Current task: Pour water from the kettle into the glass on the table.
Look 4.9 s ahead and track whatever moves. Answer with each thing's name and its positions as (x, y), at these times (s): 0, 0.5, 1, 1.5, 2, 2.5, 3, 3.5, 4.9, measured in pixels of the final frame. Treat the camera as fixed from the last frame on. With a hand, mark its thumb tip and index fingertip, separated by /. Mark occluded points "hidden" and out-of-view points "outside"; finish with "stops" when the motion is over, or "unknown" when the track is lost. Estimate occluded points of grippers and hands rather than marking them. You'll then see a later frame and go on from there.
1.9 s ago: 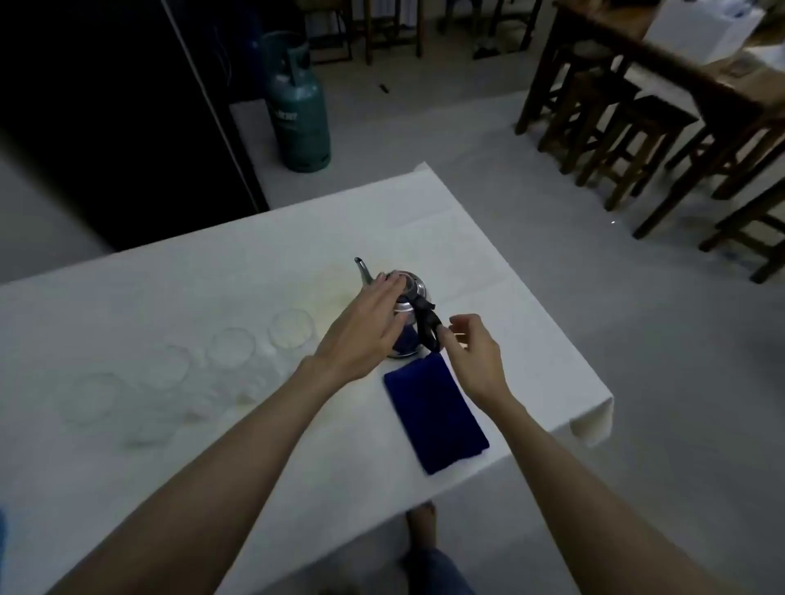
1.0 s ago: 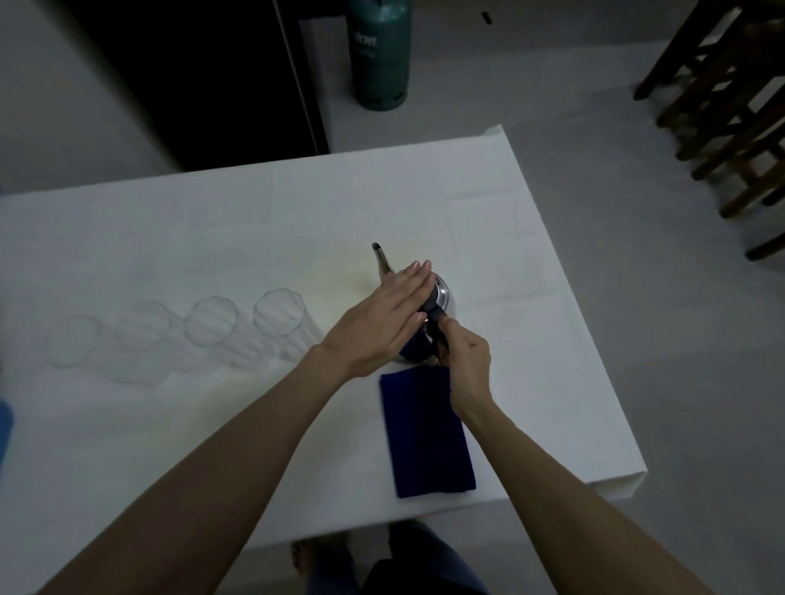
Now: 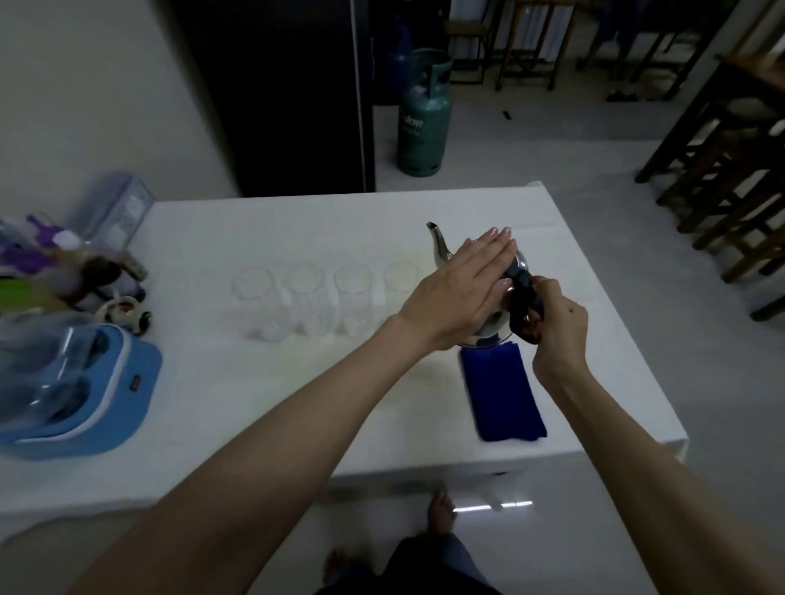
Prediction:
stainless steel kettle with black handle: (483, 298) (327, 354) (261, 351) (270, 347) (275, 341) (280, 336) stops
left hand: (502, 280)/(508, 241) (346, 329)/(365, 284) (272, 306)/(289, 271) (266, 300)/(281, 270) (266, 291)/(283, 264) (266, 283)/(282, 257) (262, 278)/(279, 251) stops
right hand: (533, 278)/(523, 291) (399, 329)/(389, 349) (302, 311)/(316, 333) (299, 291)/(306, 328) (299, 277)/(302, 315) (299, 268)/(304, 306) (294, 260)/(299, 301) stops

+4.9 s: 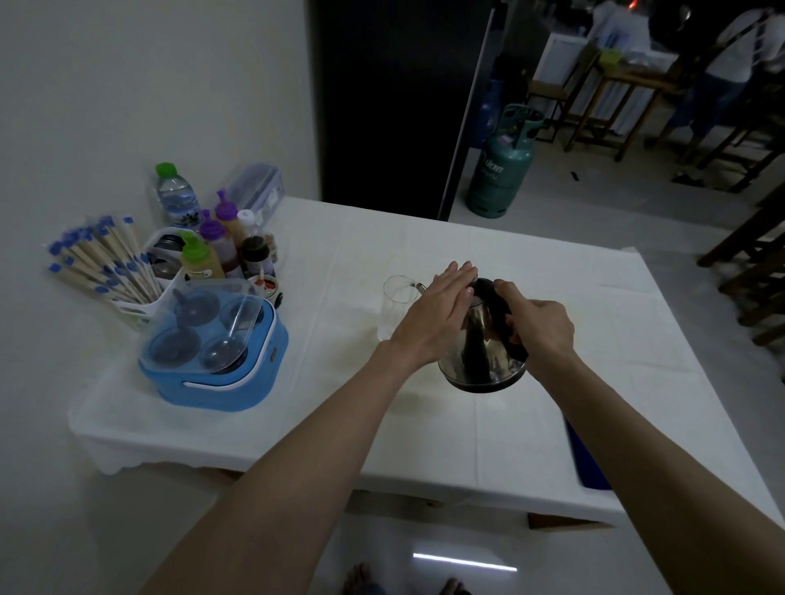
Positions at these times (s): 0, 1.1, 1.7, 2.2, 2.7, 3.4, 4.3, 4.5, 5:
stainless steel kettle with black handle: (478, 340) (475, 338) (464, 338) (507, 345) (522, 352) (531, 345) (536, 340) stops
left hand: (467, 288)/(473, 268) (464, 287)/(471, 268) (476, 291)/(483, 270) (509, 298)/(514, 275) (508, 299)/(513, 282) (512, 292)/(518, 275) (514, 289)/(518, 271) stops
right hand: (499, 278)/(497, 317) (497, 276)/(494, 314) (506, 298)/(499, 329) (541, 296)/(536, 332) (540, 289)/(541, 328) (545, 278)/(548, 318) (546, 273)/(553, 312) stops

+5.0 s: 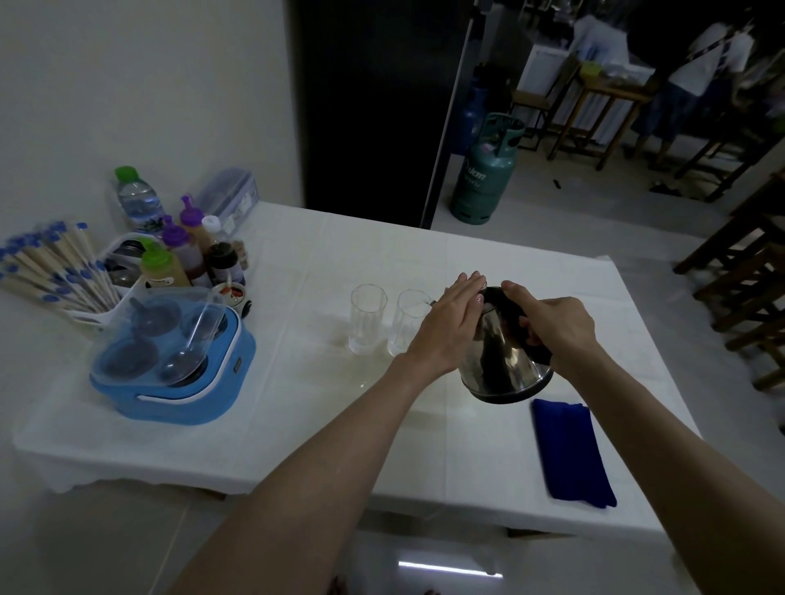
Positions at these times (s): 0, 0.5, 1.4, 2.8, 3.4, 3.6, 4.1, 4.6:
stainless steel kettle with black handle: (500, 347) (499, 347) (496, 346) (550, 362) (562, 358) (565, 357) (568, 355) (575, 353)
left hand: (476, 295)/(481, 278) (475, 295)/(480, 277) (475, 294)/(480, 276) (528, 313)/(528, 292) (538, 312)/(532, 288) (541, 312)/(533, 286) (543, 311)/(532, 283) (549, 309)/(535, 282)
right hand: (507, 279)/(515, 319) (505, 277)/(514, 318) (506, 277)/(513, 318) (556, 295)/(564, 333) (566, 292)/(575, 332) (567, 291)/(575, 330) (568, 287)/(578, 325) (571, 285)/(582, 321)

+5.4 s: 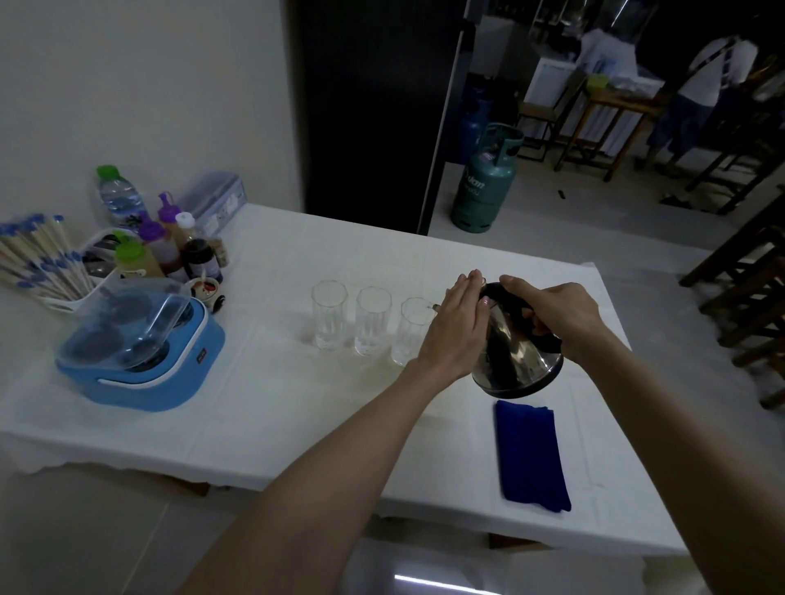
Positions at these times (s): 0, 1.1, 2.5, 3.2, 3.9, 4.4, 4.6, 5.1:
stainless steel kettle with black handle: (510, 342) (512, 345) (501, 343) (492, 356) (566, 365) (570, 351) stops
left hand: (484, 297)/(476, 272) (485, 298)/(478, 273) (477, 295)/(474, 271) (508, 306)/(510, 277) (547, 321)/(538, 295) (541, 313)/(523, 287) stops
right hand: (505, 272)/(518, 311) (507, 274)/(520, 315) (502, 273)/(511, 315) (535, 306)/(525, 330) (571, 301)/(581, 339) (555, 285)/(569, 321) (551, 282)/(567, 318) (546, 281)/(561, 315)

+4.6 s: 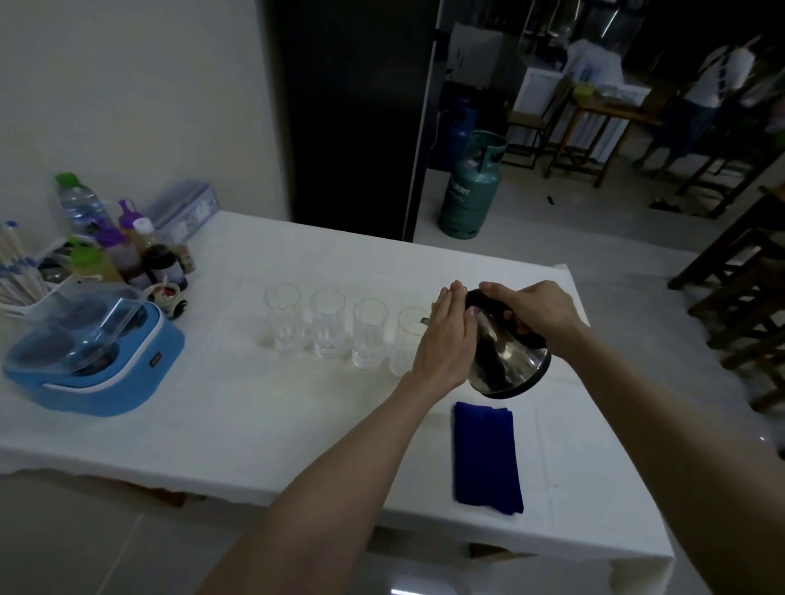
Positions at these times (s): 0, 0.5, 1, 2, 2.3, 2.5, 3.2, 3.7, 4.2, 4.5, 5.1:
stainless steel kettle with black handle: (499, 345) (499, 345) (503, 343) (498, 328) (497, 326) (500, 323) (505, 319) (506, 318) (504, 319) stops
left hand: (471, 307)/(458, 283) (469, 306)/(457, 282) (473, 305)/(460, 283) (463, 297)/(447, 277) (463, 294)/(445, 274) (465, 293)/(447, 273) (469, 290)/(449, 268) (470, 290)/(449, 269) (470, 291)/(447, 270) (466, 291)/(443, 271) (464, 294)/(442, 273)
right hand: (484, 278)/(501, 314) (480, 277)/(499, 311) (485, 277)/(502, 310) (467, 269)/(494, 301) (466, 266)/(495, 298) (467, 265)/(497, 296) (470, 259)/(498, 289) (468, 260)/(500, 291) (466, 261)/(495, 292) (461, 262)/(490, 290) (455, 266)/(489, 291)

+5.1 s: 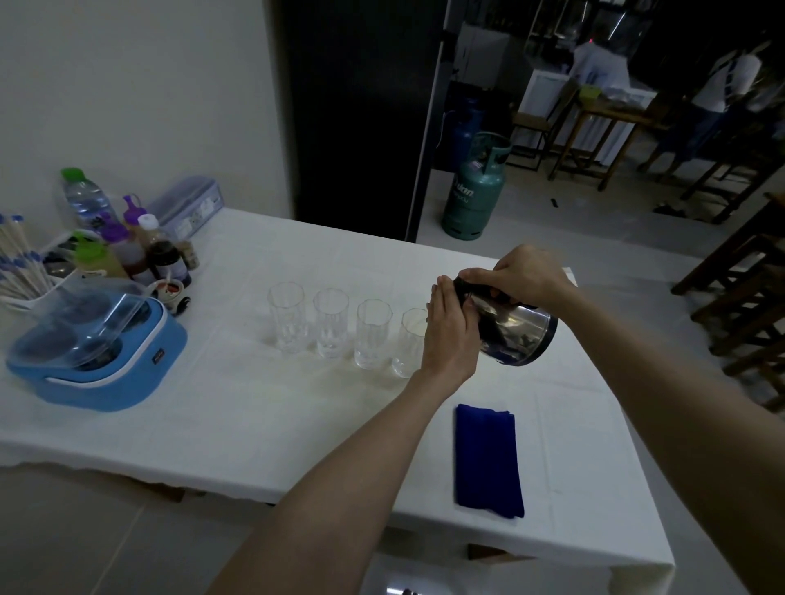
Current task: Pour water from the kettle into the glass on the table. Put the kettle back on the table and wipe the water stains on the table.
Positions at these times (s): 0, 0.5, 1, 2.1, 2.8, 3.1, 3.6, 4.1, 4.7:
stainless steel kettle with black handle: (504, 320) (501, 320) (499, 319) (502, 323) (509, 344) (519, 359) (528, 348) (513, 350) (513, 350)
left hand: (470, 297)/(448, 275) (464, 298)/(443, 278) (462, 299)/(439, 278) (463, 296)/(443, 277) (500, 305)/(487, 276) (540, 334)/(538, 303) (547, 341)/(546, 320) (524, 346)/(529, 325) (509, 363)/(523, 328)
right hand: (461, 269)/(494, 294) (455, 270)/(491, 293) (452, 269)/(493, 291) (457, 269)/(495, 293) (514, 285)/(522, 315) (560, 332)/(553, 353) (562, 358)/(557, 371) (543, 362)/(538, 372) (555, 368)/(546, 376)

